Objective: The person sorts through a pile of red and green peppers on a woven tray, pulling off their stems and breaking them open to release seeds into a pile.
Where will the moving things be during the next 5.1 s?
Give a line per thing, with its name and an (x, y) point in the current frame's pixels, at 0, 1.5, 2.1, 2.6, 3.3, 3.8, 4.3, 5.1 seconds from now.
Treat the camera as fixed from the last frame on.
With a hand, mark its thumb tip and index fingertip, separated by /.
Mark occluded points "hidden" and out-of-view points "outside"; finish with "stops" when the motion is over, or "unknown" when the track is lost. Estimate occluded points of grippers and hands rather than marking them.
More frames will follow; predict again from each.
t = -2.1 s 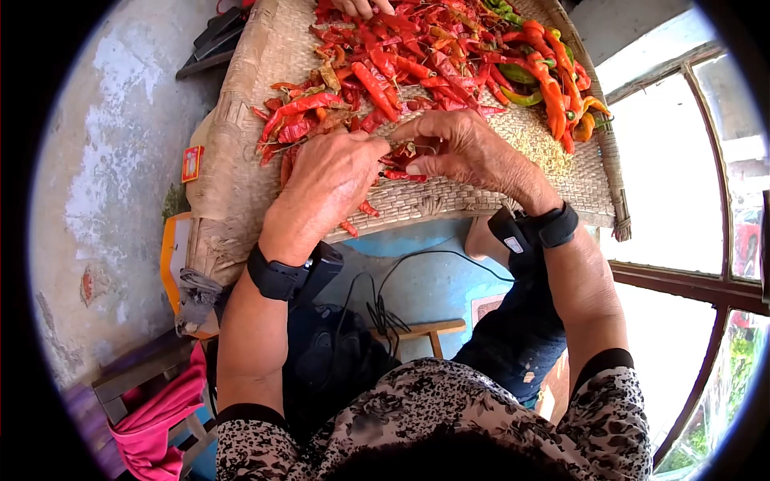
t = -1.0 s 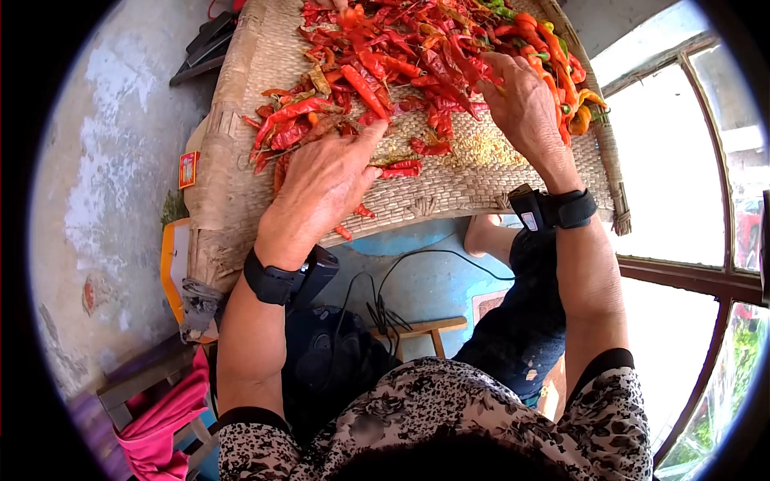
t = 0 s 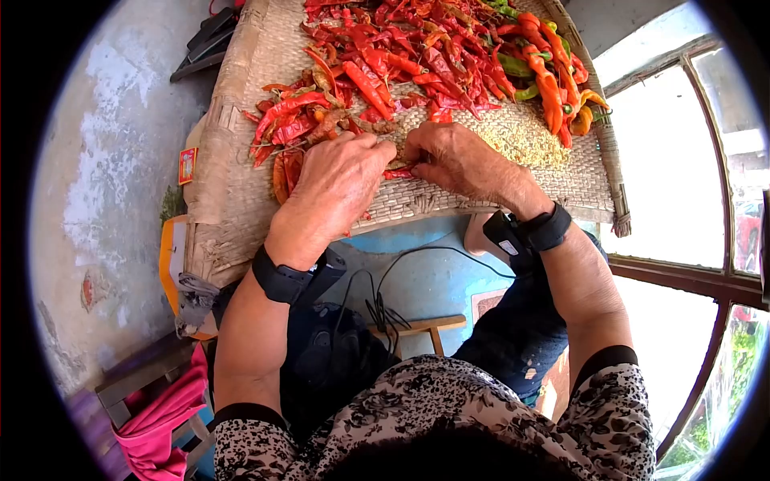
smooth straight red pepper: (366, 89) (366, 89) (366, 89) (366, 89) (405, 102) (412, 99) (401, 65) (401, 65)
left hand: (374, 168)/(380, 155) (374, 170)/(373, 156) (369, 162)/(367, 154) (371, 162)/(364, 159) (364, 164)/(356, 158) (364, 149)/(360, 125) (369, 157)/(362, 161) (364, 150)/(363, 149)
right hand: (416, 165)/(415, 156) (495, 72)/(501, 53) (463, 113)/(465, 108) (380, 129)/(370, 94) (427, 121)/(429, 115) (437, 105)/(424, 93) (409, 149)/(412, 134) (416, 141)/(408, 129)

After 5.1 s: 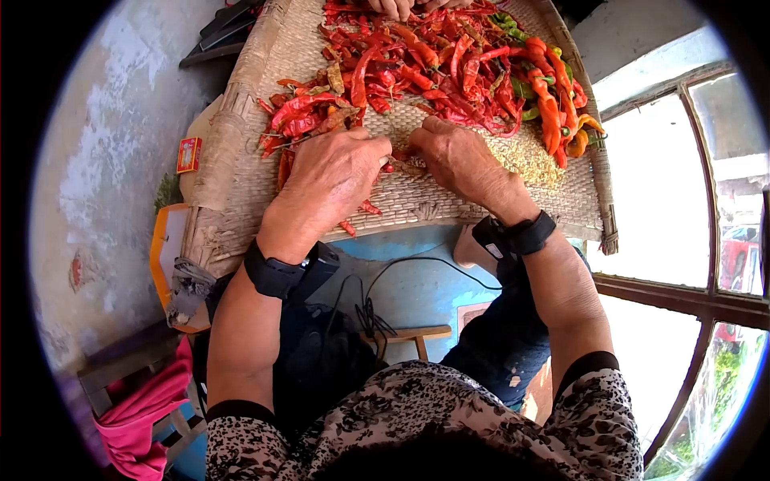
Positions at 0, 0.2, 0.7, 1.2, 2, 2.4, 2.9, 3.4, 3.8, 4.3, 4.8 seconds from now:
long curved red pepper: (301, 103) (301, 103) (301, 103) (287, 109) (376, 207) (376, 207) (360, 226) (367, 201) (375, 184) (401, 140) hidden
left hand: (376, 156)/(374, 155) (372, 144)/(371, 138) (382, 145)/(375, 142) (365, 135)/(366, 118) (369, 140)/(378, 118) (364, 143)/(375, 119) (362, 143)/(372, 117) (362, 144)/(373, 117) (352, 102)/(347, 85) (406, 157)/(382, 134) (381, 120)/(370, 122)
right hand: (422, 151)/(416, 140) (450, 126)/(449, 116) (407, 165)/(407, 148) (420, 149)/(425, 146) (408, 139)/(398, 118) (418, 121)/(422, 98) (366, 291)/(322, 245) (375, 257)/(352, 223) (398, 168)/(396, 168) (409, 138)/(408, 143) (474, 74)/(480, 53)

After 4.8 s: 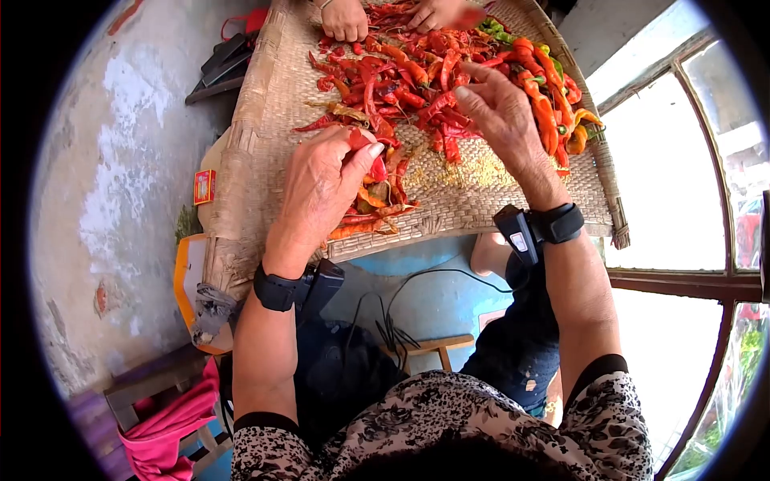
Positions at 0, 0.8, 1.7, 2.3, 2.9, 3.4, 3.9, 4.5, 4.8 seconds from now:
curved orange pepper: hidden hidden (370, 177) (380, 150) (390, 116) hidden hidden hidden hidden
slender orange pepper: hidden (386, 171) (386, 171) (386, 171) (386, 171) (386, 171) (388, 150) (390, 118) (434, 82)
left hand: (374, 144)/(365, 147) (360, 171)/(357, 159) (354, 146)/(354, 120) (380, 162)/(380, 133) (371, 160)/(368, 140) (370, 172)/(381, 165) (363, 143)/(358, 138) (376, 150)/(370, 152) (370, 174)/(367, 169)
right hand: (458, 88)/(462, 65) (407, 147)/(400, 125) (468, 72)/(470, 61) (375, 142)/(378, 141) (458, 67)/(447, 76) (405, 173)/(398, 166) (419, 134)/(426, 135) (399, 140)/(400, 147) (399, 156)/(395, 140)

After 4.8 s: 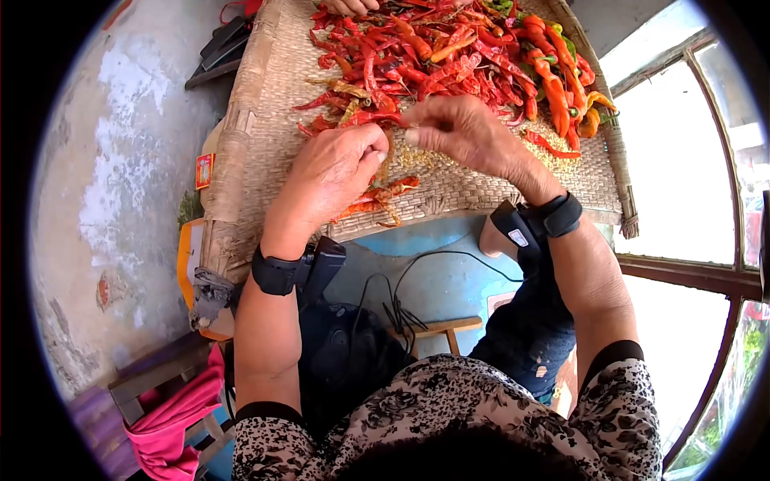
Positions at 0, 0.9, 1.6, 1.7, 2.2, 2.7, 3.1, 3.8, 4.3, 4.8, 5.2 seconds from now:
mottled orange-red pepper: (395, 188) (395, 188) (398, 183) (399, 182) (401, 179) (474, 53) (494, 72) stops
long wrinkled red pepper: hidden hidden hidden hidden hidden hidden (385, 119) (385, 119) (385, 119) (423, 93) (447, 71)
left hand: (378, 151)/(374, 147) (382, 163)/(375, 161) (382, 147)/(380, 138) (386, 142)/(383, 134) (376, 142)/(376, 128) (378, 147)/(375, 133) (373, 143)/(369, 134) (358, 148)/(361, 134) (378, 144)/(377, 139) (370, 138)/(367, 125) (384, 158)/(375, 136)
right hand: (409, 133)/(404, 117) (489, 40)/(475, 44) (417, 177)/(412, 168) (418, 176)/(412, 164) (427, 174)/(422, 163) (478, 72)/(481, 60) (419, 138)/(417, 132) (399, 157)/(390, 143) (391, 165)/(390, 151) (459, 86)/(459, 80) (414, 142)/(403, 115)

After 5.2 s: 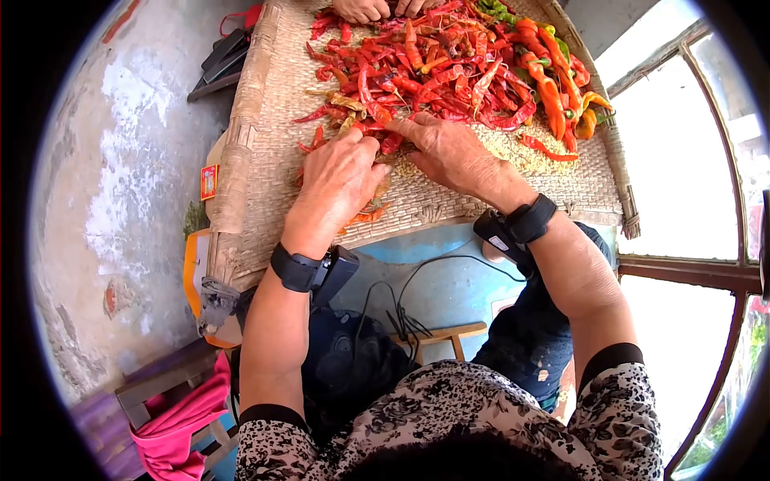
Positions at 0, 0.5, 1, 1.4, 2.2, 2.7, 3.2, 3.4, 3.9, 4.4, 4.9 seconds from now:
large yellow-brown dried pepper: (387, 155) (393, 143) (364, 103) (370, 104) (414, 112) (483, 45) hidden hidden hidden hidden hidden
left hand: (382, 168)/(372, 146) (381, 161)/(368, 149) (365, 113)/(375, 99) (362, 111)/(377, 101) (392, 149)/(387, 109) (379, 121)/(376, 103) (372, 171)/(369, 151) (364, 171)/(365, 156) (358, 172)/(356, 162) (362, 161)/(359, 159) (367, 150)/(362, 149)
right hand: (411, 152)/(399, 125) (431, 121)/(445, 116) (444, 115)/(454, 114) (451, 62)/(443, 87) (429, 77)/(426, 101) (383, 147)/(385, 146) (474, 54)/(462, 64) (403, 157)/(404, 143) (429, 143)/(434, 140) (458, 112)/(463, 113) (428, 116)/(427, 102)

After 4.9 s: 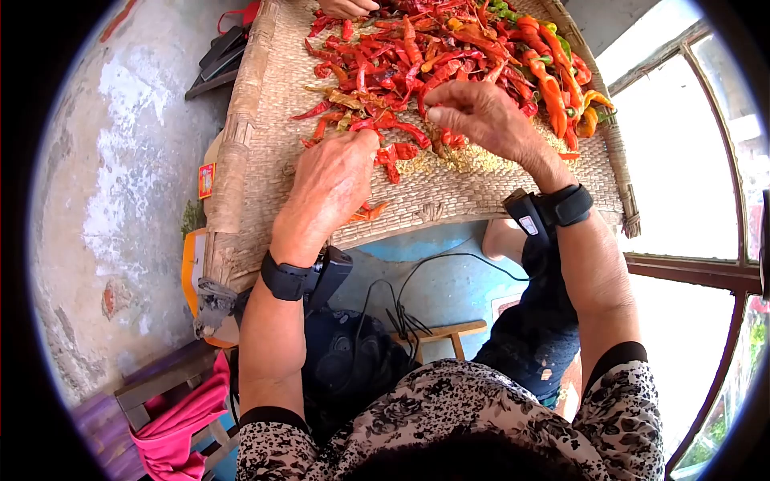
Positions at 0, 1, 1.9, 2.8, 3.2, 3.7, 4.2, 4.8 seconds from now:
small shriveled orange pepper: (368, 213) (368, 213) (368, 213) (368, 213) (358, 217) (389, 132) hidden hidden
broad pale orange-red pepper: hidden hidden hidden hidden hidden hidden (385, 136) (453, 57)
left hand: (367, 148)/(362, 146) (394, 178)/(390, 167) (391, 140)/(385, 138) (361, 188)/(356, 176) (345, 185)/(349, 173) (347, 174)/(349, 167) (375, 147)/(368, 144) (350, 153)/(345, 143)
right hand: (429, 113)/(428, 99) (416, 121)/(415, 103) (486, 46)/(466, 49) (505, 30)/(483, 38) (375, 226)/(376, 202) (414, 114)/(426, 123) (390, 132)/(387, 127) (466, 46)/(454, 67)

